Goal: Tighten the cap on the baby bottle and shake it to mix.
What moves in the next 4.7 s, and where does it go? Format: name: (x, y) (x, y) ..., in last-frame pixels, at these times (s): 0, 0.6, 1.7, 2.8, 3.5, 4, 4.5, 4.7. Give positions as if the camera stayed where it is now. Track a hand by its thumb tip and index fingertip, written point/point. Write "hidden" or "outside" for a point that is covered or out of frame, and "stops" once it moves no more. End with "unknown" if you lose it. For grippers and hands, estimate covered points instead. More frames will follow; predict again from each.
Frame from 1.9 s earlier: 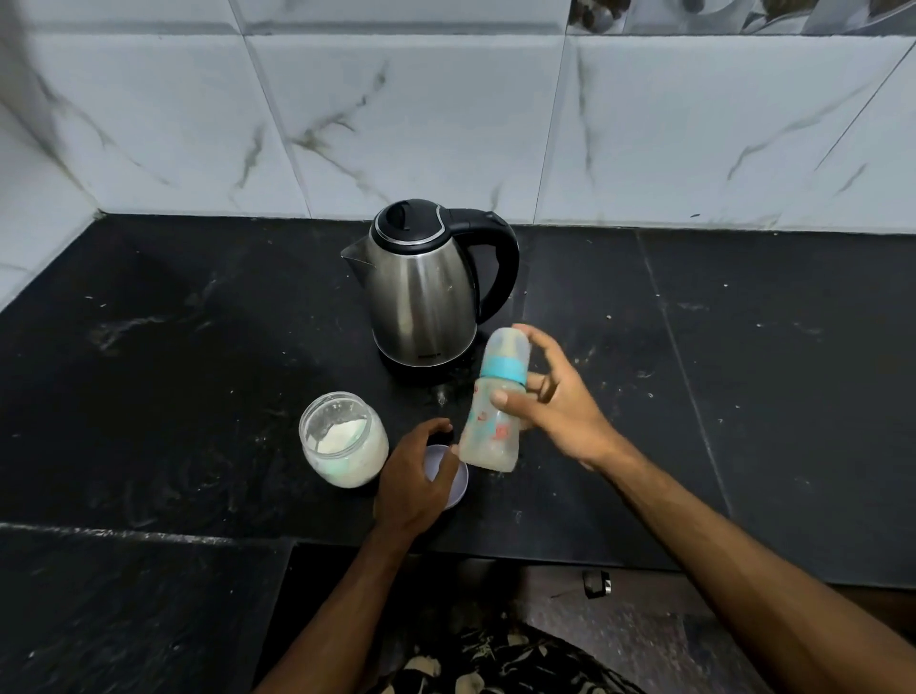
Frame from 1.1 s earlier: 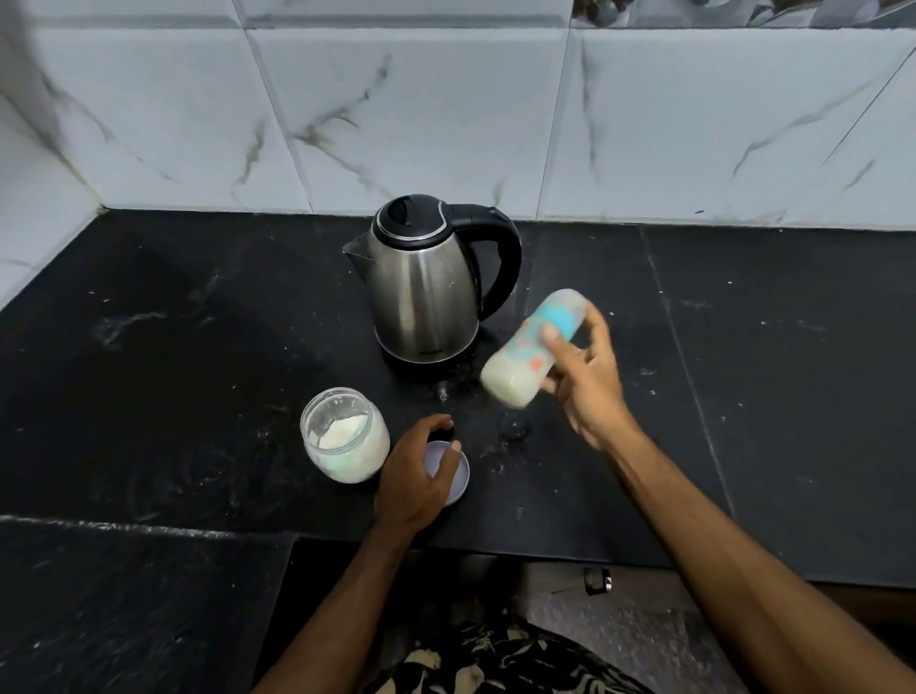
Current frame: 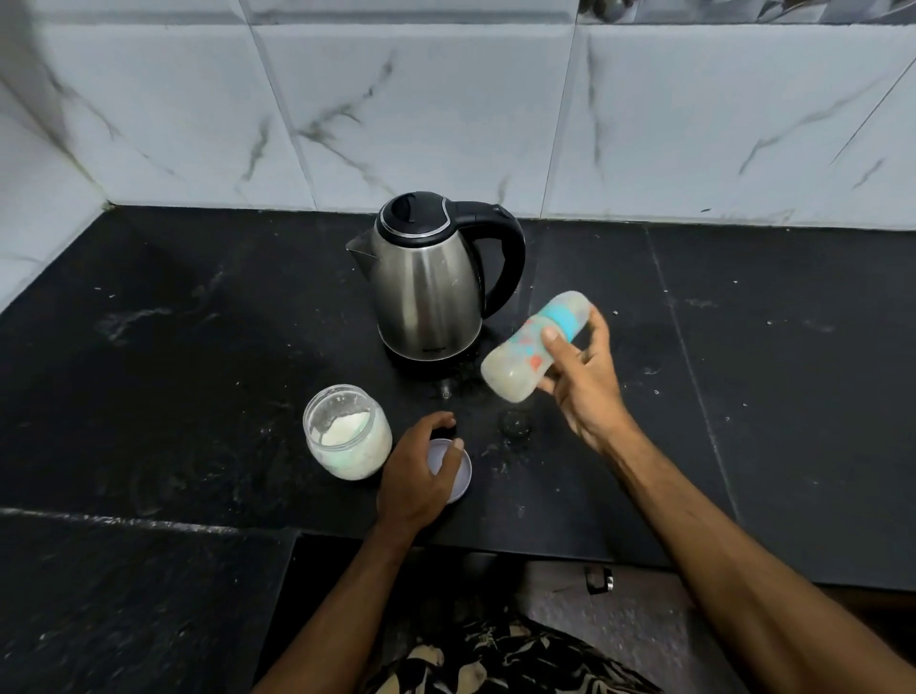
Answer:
baby bottle with blue collar: (535, 346) (520, 359) (538, 348) (543, 342) (533, 343) (503, 384) (496, 398) (518, 351)
right hand: (539, 339)/(563, 305) (527, 347)/(548, 309) (540, 337)/(573, 308) (545, 332)/(571, 303) (541, 334)/(562, 298) (503, 375)/(528, 322) (497, 397)/(513, 332) (524, 345)/(551, 303)

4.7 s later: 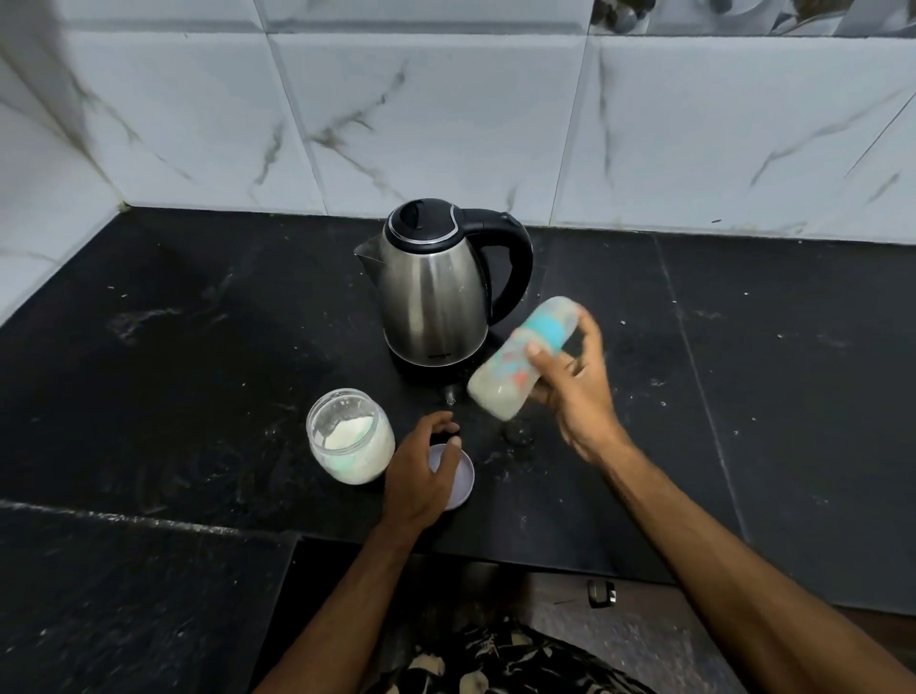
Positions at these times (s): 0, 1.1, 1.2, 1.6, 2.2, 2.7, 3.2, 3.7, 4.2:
baby bottle with blue collar: (522, 359) (500, 390) (498, 397) (515, 381) (501, 387) (496, 392) (531, 334) (492, 396) (514, 359)
right hand: (529, 354)/(557, 312) (504, 381)/(527, 325) (501, 391)/(520, 330) (521, 371)/(543, 322) (505, 376)/(528, 323) (499, 384)/(514, 325) (533, 325)/(559, 294) (496, 387)/(511, 326) (523, 348)/(547, 305)

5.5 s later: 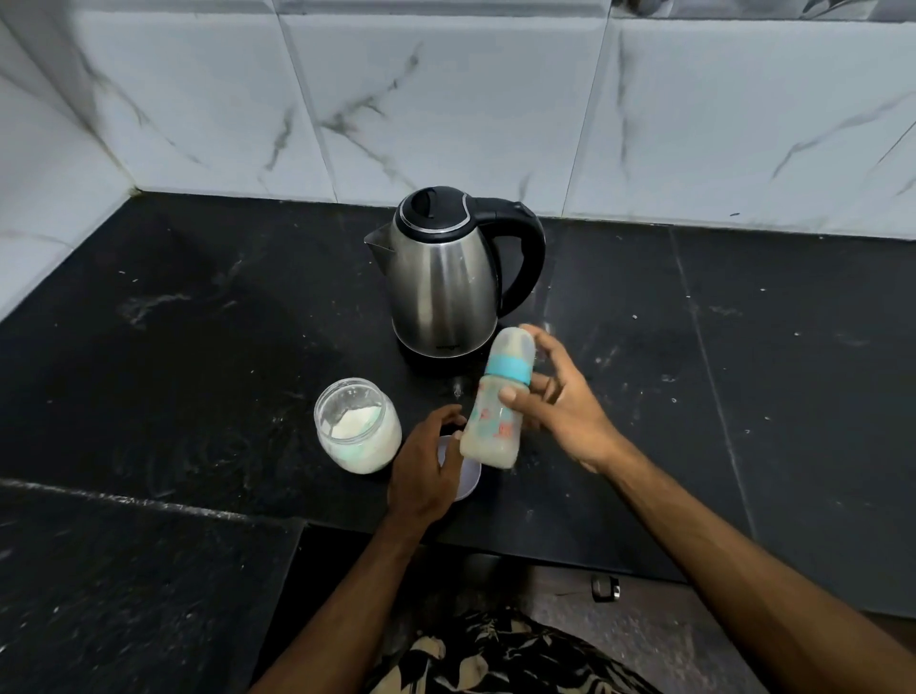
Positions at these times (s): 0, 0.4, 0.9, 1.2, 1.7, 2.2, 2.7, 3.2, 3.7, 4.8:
baby bottle with blue collar: (499, 398) (508, 385) (539, 345) (540, 345) (499, 393) (516, 366) (536, 348) (497, 404) (539, 338) (550, 333)
right hand: (504, 393)/(521, 332) (513, 378)/(532, 322) (543, 334)/(568, 305) (548, 329)/(571, 304) (505, 383)/(523, 325) (525, 351)/(548, 307) (545, 338)/(568, 306) (502, 398)/(513, 336) (547, 325)/(571, 293) (554, 319)/(577, 297)

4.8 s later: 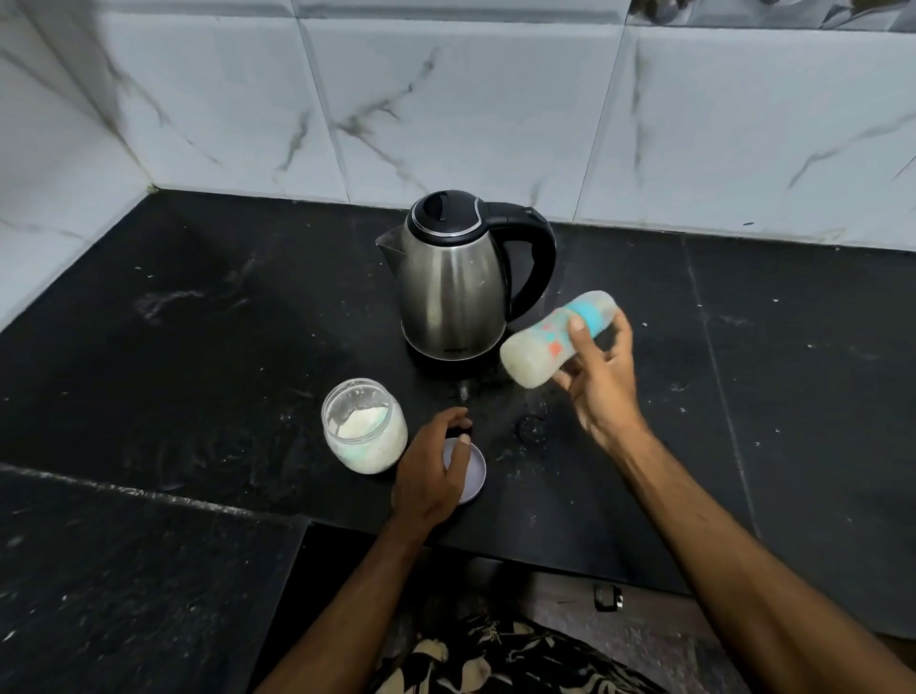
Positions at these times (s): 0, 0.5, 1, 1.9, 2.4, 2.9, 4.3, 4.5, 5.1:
baby bottle with blue collar: (558, 339) (504, 404) (509, 387) (541, 363) (535, 366) (504, 414) (511, 405) (551, 346) (525, 377)
right hand: (563, 325)/(586, 303) (508, 395)/(522, 335) (507, 393)/(532, 324) (553, 353)/(572, 312) (547, 354)/(567, 323) (509, 410)/(524, 349) (518, 397)/(530, 337) (559, 337)/(579, 308) (535, 365)/(555, 319)

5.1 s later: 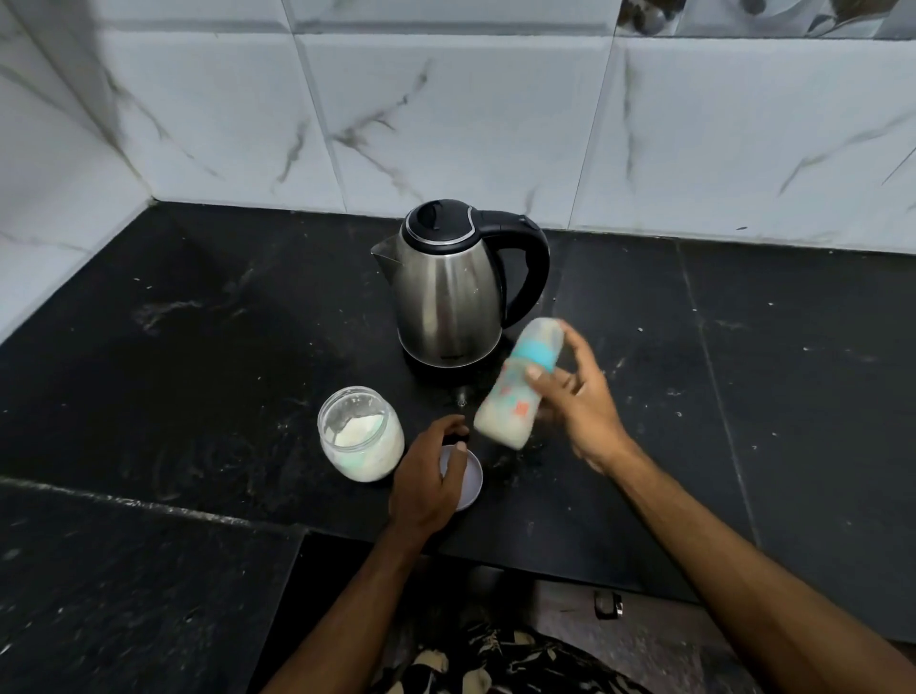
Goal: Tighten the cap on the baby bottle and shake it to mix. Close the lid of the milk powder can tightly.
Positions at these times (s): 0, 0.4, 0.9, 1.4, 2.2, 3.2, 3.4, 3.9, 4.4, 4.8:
baby bottle with blue collar: (520, 384) (531, 371) (532, 370) (494, 422) (518, 387) (537, 360) (535, 363) (532, 366) stops
left hand: (461, 443)/(462, 420) (461, 443)/(463, 420) (460, 444)/(463, 419) (463, 450)/(462, 421) (459, 443)/(461, 420) (459, 443)/(461, 418) (458, 442)/(460, 418) (457, 444)/(460, 419) (464, 448)/(454, 418) (477, 503)/(452, 438)
right hand: (530, 371)/(549, 325) (544, 358)/(562, 320) (541, 357)/(561, 328) (503, 414)/(515, 355) (523, 380)/(553, 328) (528, 381)/(557, 305) (525, 385)/(554, 308) (522, 388)/(558, 310) (543, 395)/(587, 343) (519, 467)/(529, 433)

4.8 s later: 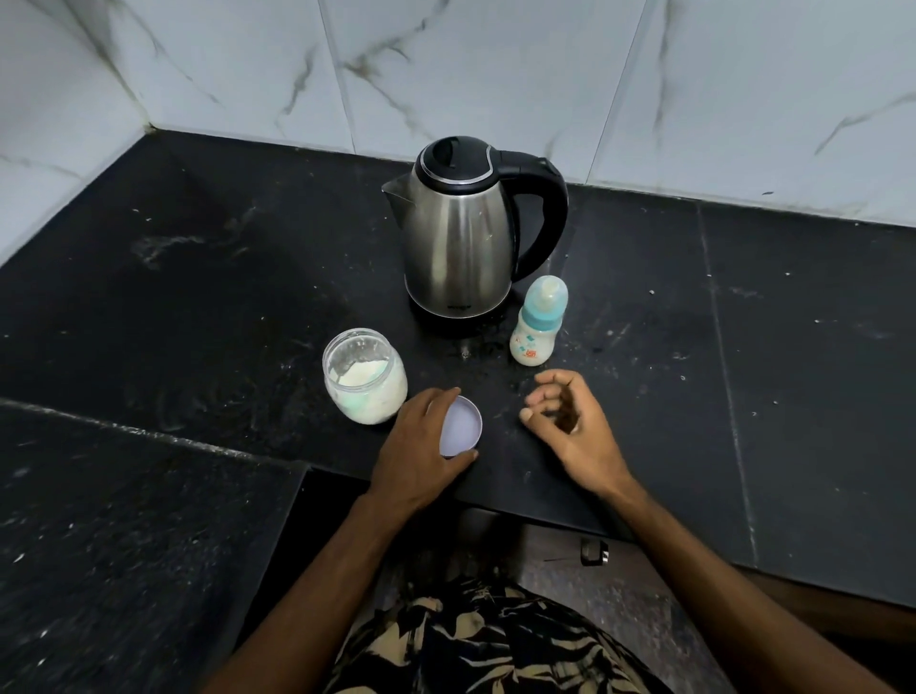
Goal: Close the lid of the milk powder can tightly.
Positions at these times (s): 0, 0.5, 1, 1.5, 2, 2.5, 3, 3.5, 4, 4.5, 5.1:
round pale lavender jar lid: (457, 426) (457, 410) (406, 346) (347, 364) (349, 356) stops
left hand: (477, 451)/(455, 387) (456, 404)/(461, 395) (358, 422)/(344, 415) (389, 395)/(346, 339) stops
right hand: (521, 418)/(534, 385) (444, 439)/(463, 370) (395, 373)/(377, 317) (345, 393)/(314, 345) (350, 392)/(322, 319) (340, 399)/(338, 323) (344, 396)/(332, 323) (337, 396)/(335, 313) (355, 401)/(328, 321) (339, 400)/(342, 308) (361, 397)/(328, 315)

